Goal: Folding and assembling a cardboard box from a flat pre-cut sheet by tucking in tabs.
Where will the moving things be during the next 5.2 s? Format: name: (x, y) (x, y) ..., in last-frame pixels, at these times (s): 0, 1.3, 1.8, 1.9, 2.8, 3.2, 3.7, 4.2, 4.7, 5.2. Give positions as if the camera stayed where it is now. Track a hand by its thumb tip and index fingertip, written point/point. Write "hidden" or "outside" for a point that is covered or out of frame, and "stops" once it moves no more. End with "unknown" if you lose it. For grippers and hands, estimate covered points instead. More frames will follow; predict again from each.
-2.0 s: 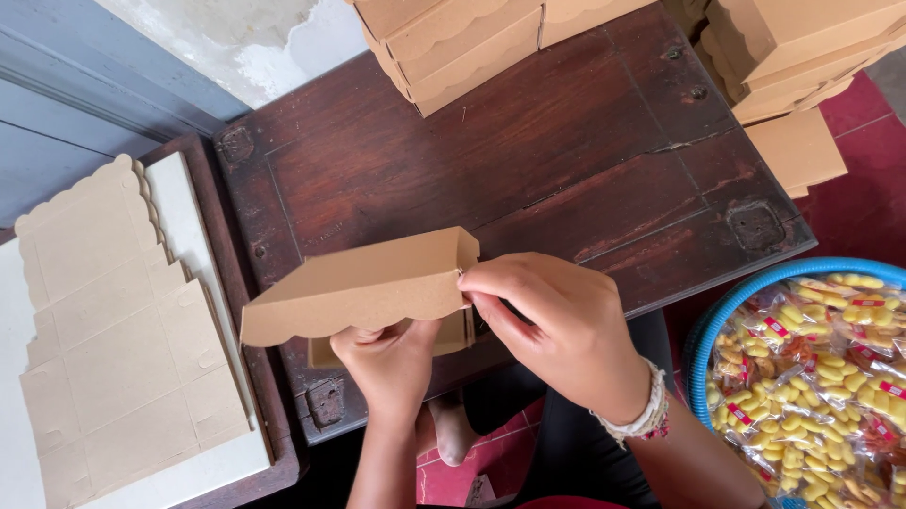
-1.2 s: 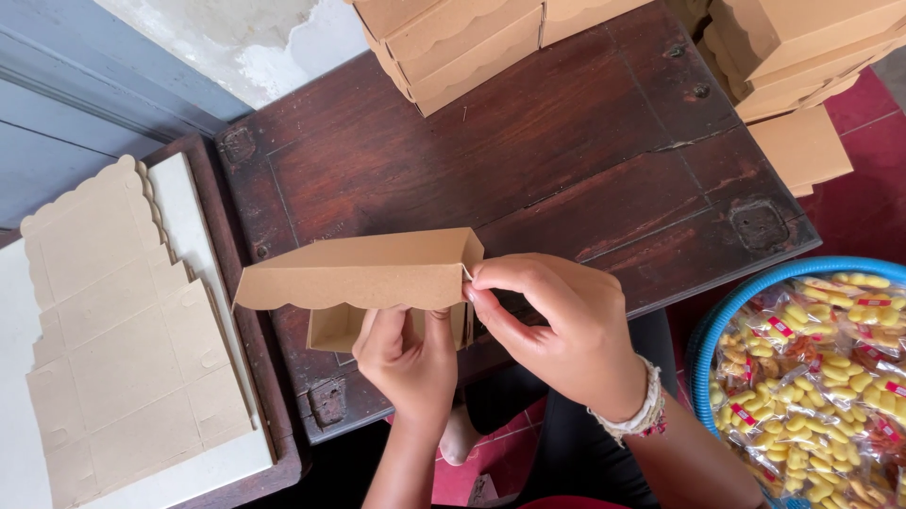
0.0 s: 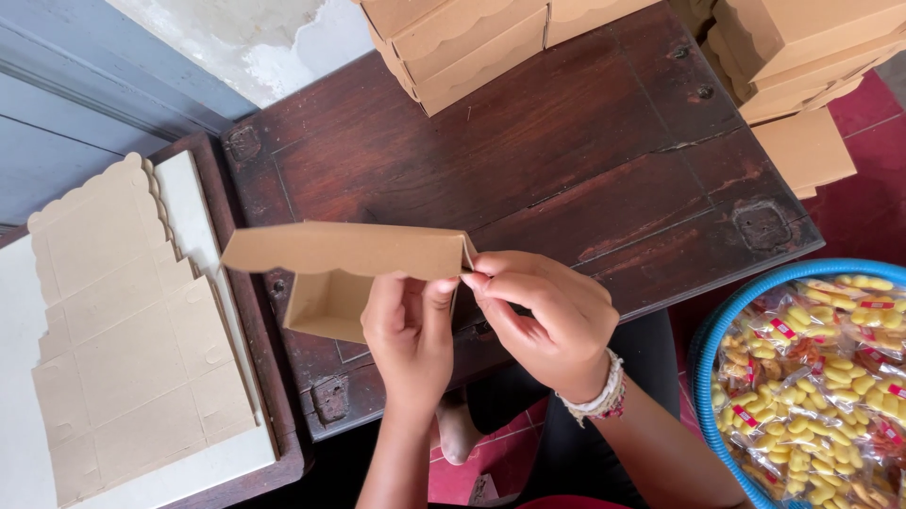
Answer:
brown cardboard box with scalloped lid: (357, 277) (358, 282) (353, 294) (355, 289) (337, 265) (336, 260) (449, 296) (457, 309) (438, 257) (415, 264)
left hand: (440, 282)/(427, 260) (431, 300)/(420, 289) (434, 305)/(431, 293) (437, 304)/(422, 298) (397, 320)/(352, 329) (400, 322)/(339, 335) (365, 351)/(310, 290) (332, 322)/(289, 277) (473, 325)/(460, 262) (423, 328)/(429, 321)
right hand: (474, 265)/(480, 291) (454, 282)/(451, 277) (457, 288)/(449, 289) (443, 301)/(439, 292) (442, 308)/(422, 296) (465, 319)/(424, 312) (569, 210)/(543, 154) (576, 282)/(575, 205) (498, 315)/(519, 299) (466, 349)/(491, 364)

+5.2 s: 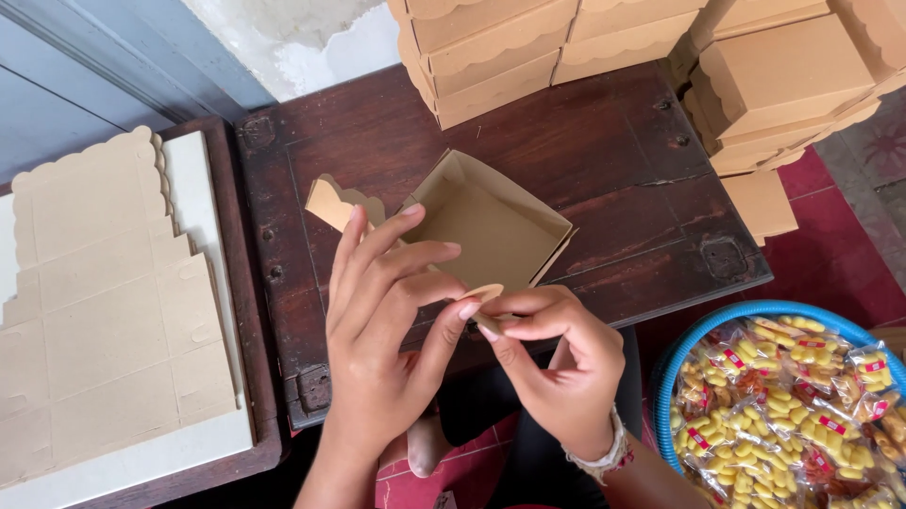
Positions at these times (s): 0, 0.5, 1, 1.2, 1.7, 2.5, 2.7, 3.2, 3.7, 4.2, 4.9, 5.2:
brown cardboard box with scalloped lid: (456, 243) (442, 256) (411, 264) (410, 264) (408, 257) stops
left hand: (465, 295)/(467, 293) (452, 323)/(454, 314) (395, 355)/(405, 349) (395, 359)/(403, 349) (379, 347)/(392, 371) (382, 348)/(386, 363) (379, 350)/(384, 363) (382, 349)/(387, 360) (390, 352)/(389, 363) (385, 355)/(385, 365) (386, 354)/(386, 362) (384, 347)/(388, 359)
right hand: (487, 327)/(511, 341) (467, 348)/(491, 370) (427, 379)/(436, 388) (423, 375)/(428, 386) (401, 377)/(398, 385) (387, 437)/(394, 389) (392, 409)/(396, 392) (385, 414)/(392, 388) (397, 385)/(394, 384) (386, 434)/(388, 392) (397, 405)/(390, 380) (394, 441)/(392, 384)

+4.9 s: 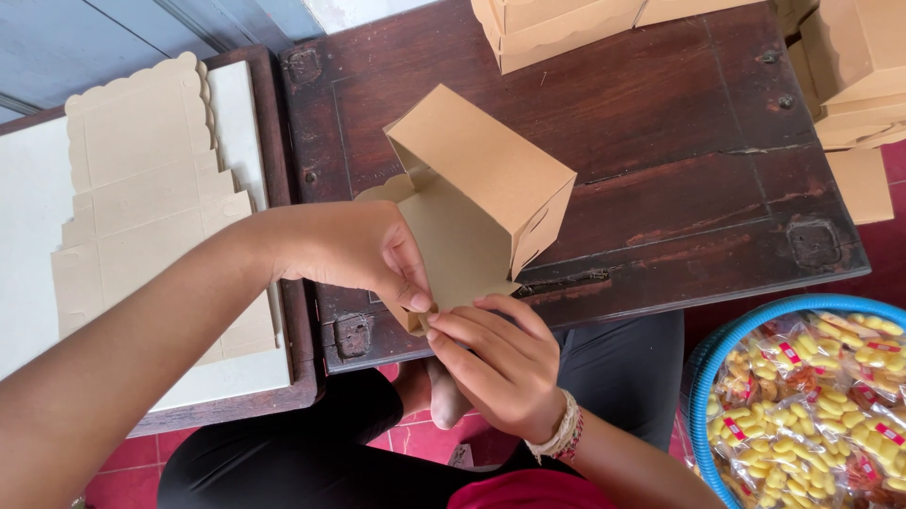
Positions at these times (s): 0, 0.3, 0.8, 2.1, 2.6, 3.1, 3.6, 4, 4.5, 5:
left hand: (429, 312)/(427, 320) (428, 304)/(429, 317) (429, 308)/(430, 318) (432, 313)/(427, 322) (429, 310)/(433, 314) (428, 306)/(439, 307) (434, 303)/(441, 311) (443, 312)/(457, 300) (439, 315)/(451, 301) (438, 316)/(449, 305)
right hand: (441, 367)/(433, 339) (437, 405)/(434, 344) (436, 401)/(433, 347) (438, 409)/(429, 340) (426, 360)/(430, 335) (435, 332)/(433, 328) (453, 322)/(443, 324) (457, 324)/(452, 330) (449, 319)/(444, 325) (445, 317)/(444, 321)

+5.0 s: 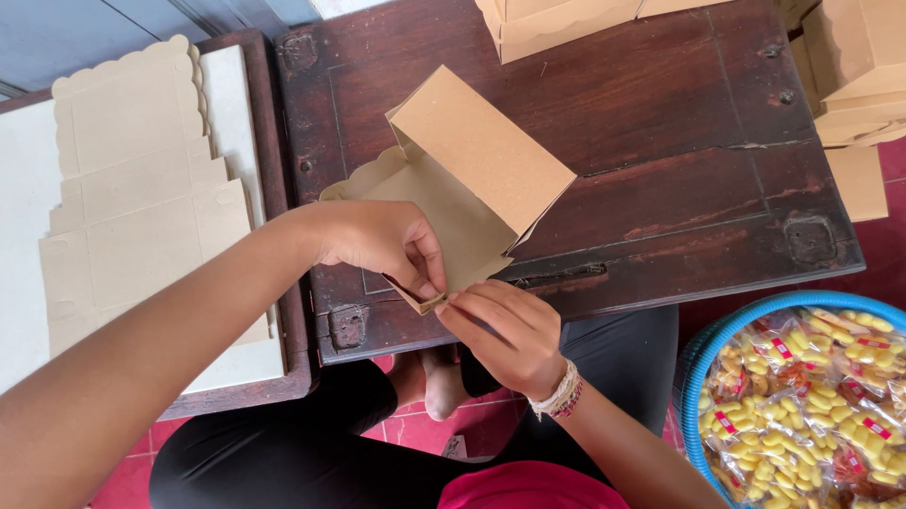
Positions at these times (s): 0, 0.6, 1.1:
brown cardboard box with scalloped lid: (453, 187) (453, 188) (462, 164)
left hand: (434, 308)/(446, 296) (435, 306)/(441, 302) (434, 300)/(378, 243)
right hand: (442, 308)/(441, 312) (439, 293)/(447, 287) (478, 264)/(481, 242)

